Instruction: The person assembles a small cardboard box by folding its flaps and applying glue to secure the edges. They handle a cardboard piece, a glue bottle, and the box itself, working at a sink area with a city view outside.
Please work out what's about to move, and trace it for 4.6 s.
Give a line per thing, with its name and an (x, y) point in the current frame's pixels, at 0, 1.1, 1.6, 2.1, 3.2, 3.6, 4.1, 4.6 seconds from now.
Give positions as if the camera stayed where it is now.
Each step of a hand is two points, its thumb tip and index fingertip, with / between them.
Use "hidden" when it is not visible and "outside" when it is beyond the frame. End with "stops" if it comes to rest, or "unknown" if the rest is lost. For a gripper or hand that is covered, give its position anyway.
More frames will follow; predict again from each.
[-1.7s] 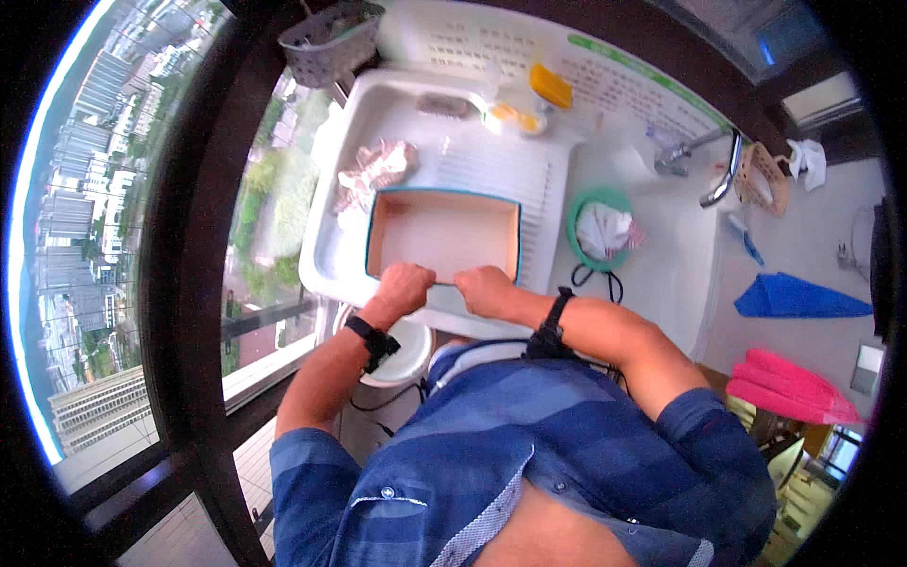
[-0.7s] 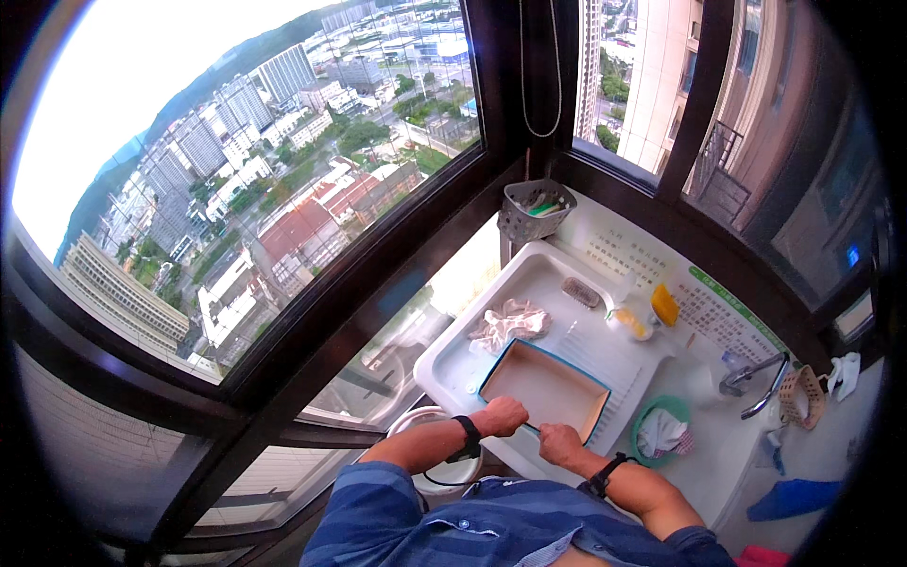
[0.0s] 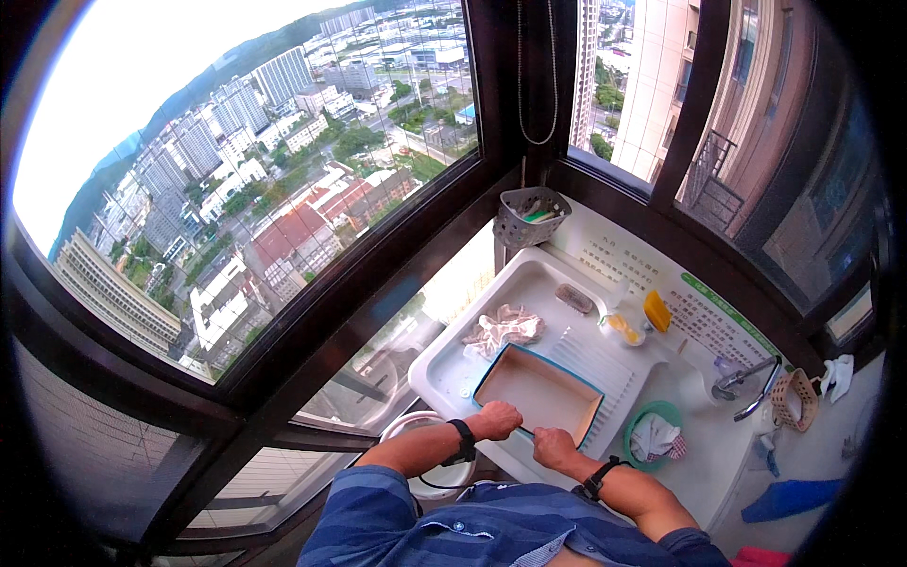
left hand: (505, 426)/(506, 428) (504, 423)/(516, 416) (566, 545)/(606, 561) outside (496, 427)/(503, 426) (504, 426)/(507, 426) (491, 416)/(491, 418) (491, 417)/(492, 418)

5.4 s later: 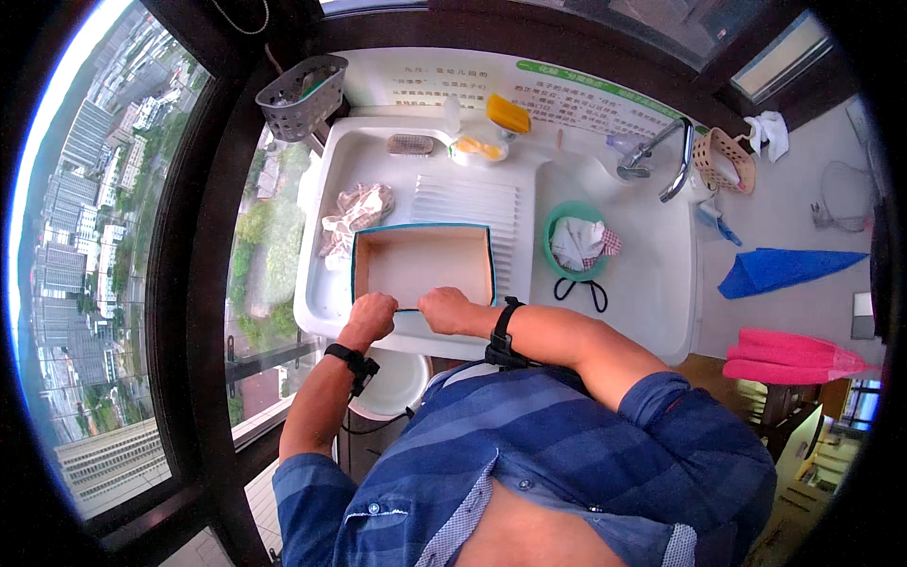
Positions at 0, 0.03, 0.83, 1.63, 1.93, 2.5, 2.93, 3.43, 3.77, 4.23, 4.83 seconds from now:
left hand: (384, 317)/(387, 316) (383, 317)/(387, 316) (384, 316)/(388, 315) (420, 315)/(421, 312) (417, 315)/(419, 313) (417, 314)/(417, 316) (420, 314)/(417, 317) (422, 317)/(417, 318) (415, 318)/(411, 317) (390, 318)/(391, 318) (406, 320)/(410, 317)
right hand: (436, 315)/(436, 316) (437, 315)/(437, 316) (457, 316)/(456, 315) (455, 317)/(456, 314) (450, 315)/(448, 313) (439, 318)/(439, 316) (449, 317)/(448, 316) (462, 316)/(462, 317) stops

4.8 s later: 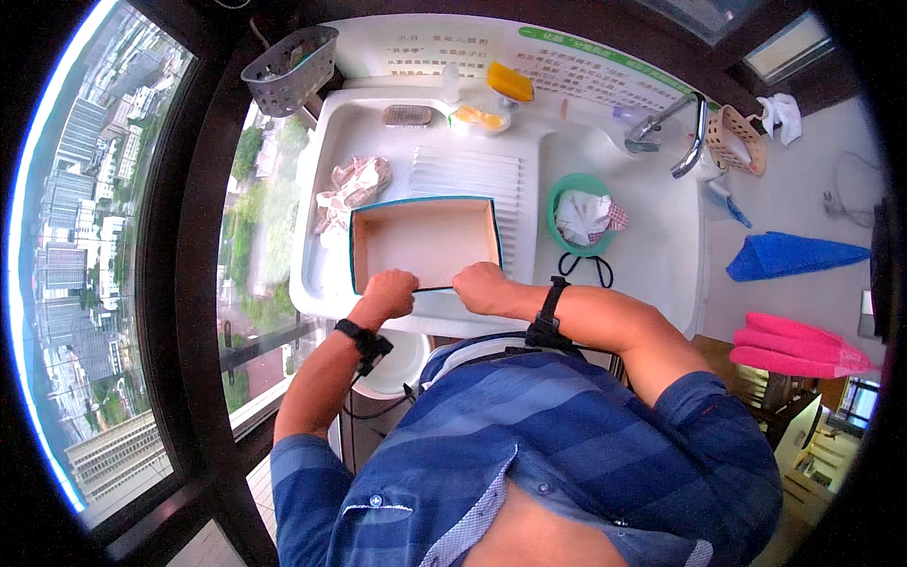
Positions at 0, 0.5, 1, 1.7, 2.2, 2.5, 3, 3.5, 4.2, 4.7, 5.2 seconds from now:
left hand: (406, 298)/(409, 295) (417, 293)/(419, 290) (403, 295)/(405, 292) (399, 295)/(401, 294) (397, 296)/(401, 295) (399, 297)/(401, 296) (397, 298)/(403, 295) (402, 305)/(408, 290) (412, 303)/(413, 299) (416, 301)/(417, 297) (363, 251)/(346, 248)
right hand: (470, 294)/(470, 293) (466, 289)/(465, 288) (458, 293)/(456, 290) (452, 291)/(452, 289) (445, 294)/(442, 292) (463, 294)/(460, 293) (477, 292)/(475, 290) (465, 297)/(470, 289) (459, 300)/(463, 295) stops

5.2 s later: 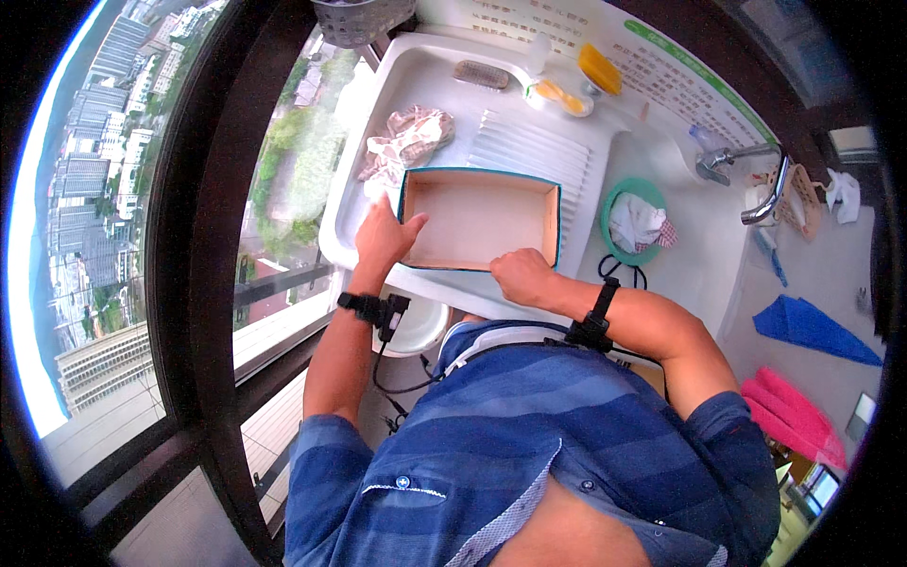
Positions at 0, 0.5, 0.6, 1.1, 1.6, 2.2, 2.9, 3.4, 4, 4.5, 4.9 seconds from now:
open cardboard box with blue edges: (479, 220) (482, 220) (483, 220) (481, 223) (485, 226) (486, 221) (488, 220) (486, 220) (484, 244) (490, 244) (475, 252)
left hand: (411, 210)/(393, 202) (413, 206)/(404, 217) (414, 204)/(404, 212) (423, 182)/(407, 199) (420, 217)/(402, 231) (405, 210)/(405, 213) (413, 225)/(414, 217) (411, 229)/(416, 215) (421, 220)/(416, 230) (431, 191)/(427, 195) (434, 187)/(427, 190)
right hand: (507, 281)/(505, 278) (506, 281)/(506, 278) (506, 281)/(506, 278) (505, 284)/(506, 281) (507, 285)/(506, 282) (496, 283)/(503, 272) (416, 213)/(425, 221) (416, 213)/(420, 225) (428, 178)/(419, 169) (480, 164)/(485, 165) (472, 172)/(475, 171)

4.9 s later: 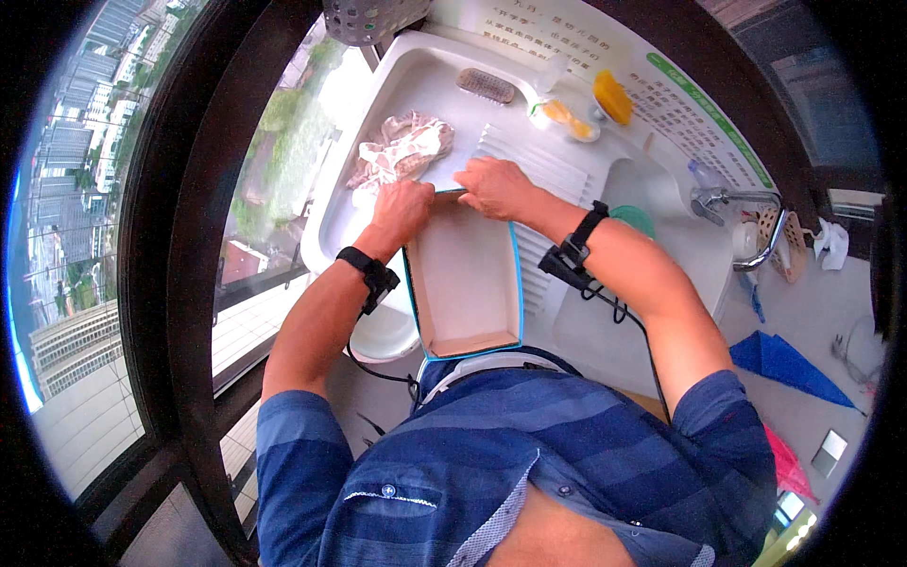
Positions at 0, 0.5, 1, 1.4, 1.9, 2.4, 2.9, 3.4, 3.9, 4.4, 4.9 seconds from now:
left hand: (427, 202)/(419, 204) (427, 205)/(421, 205) (430, 201)/(427, 204) (428, 201)/(426, 204) (428, 201)/(427, 203) (427, 200)/(425, 204) (421, 259)/(407, 279) (418, 259)/(411, 268) (422, 252)/(410, 264) (434, 249)/(428, 236) (440, 253)/(429, 236)
right hand: (469, 190)/(472, 190) (494, 198)/(493, 195) (502, 198)/(510, 197) (521, 227)/(508, 186) (559, 265)/(542, 232) (469, 203)/(468, 198) (476, 201)/(474, 197) (464, 197)/(462, 155) (507, 232)/(524, 211) (422, 237)/(409, 231) (426, 232)/(407, 236)

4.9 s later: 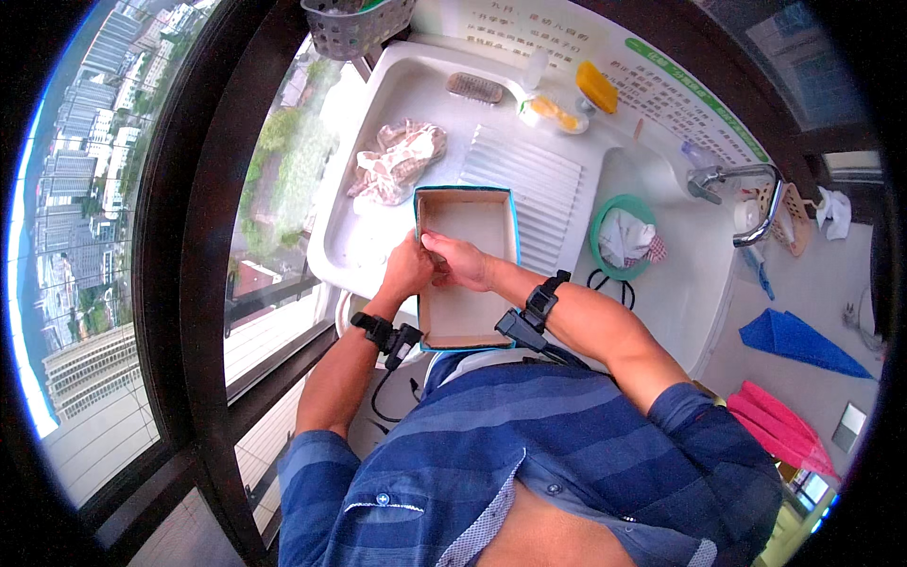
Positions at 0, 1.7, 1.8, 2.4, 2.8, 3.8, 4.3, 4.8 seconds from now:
open cardboard box with blue edges: (468, 266) (467, 266) (467, 266) (467, 266) (467, 265) (467, 267) (466, 265) (476, 245)
left hand: (441, 253)/(430, 238) (429, 249)/(425, 238) (429, 249)/(424, 238) (435, 256)/(424, 240) (439, 258)/(427, 234) (422, 252)/(410, 208) (421, 251)/(411, 208) (430, 229)/(422, 185)
right hand: (425, 233)/(408, 239) (421, 242)/(416, 235) (420, 243)/(414, 239) (419, 244)/(413, 242) (418, 244)/(412, 240) (496, 244)/(496, 228) (493, 242)/(495, 226) (502, 221)/(501, 218)

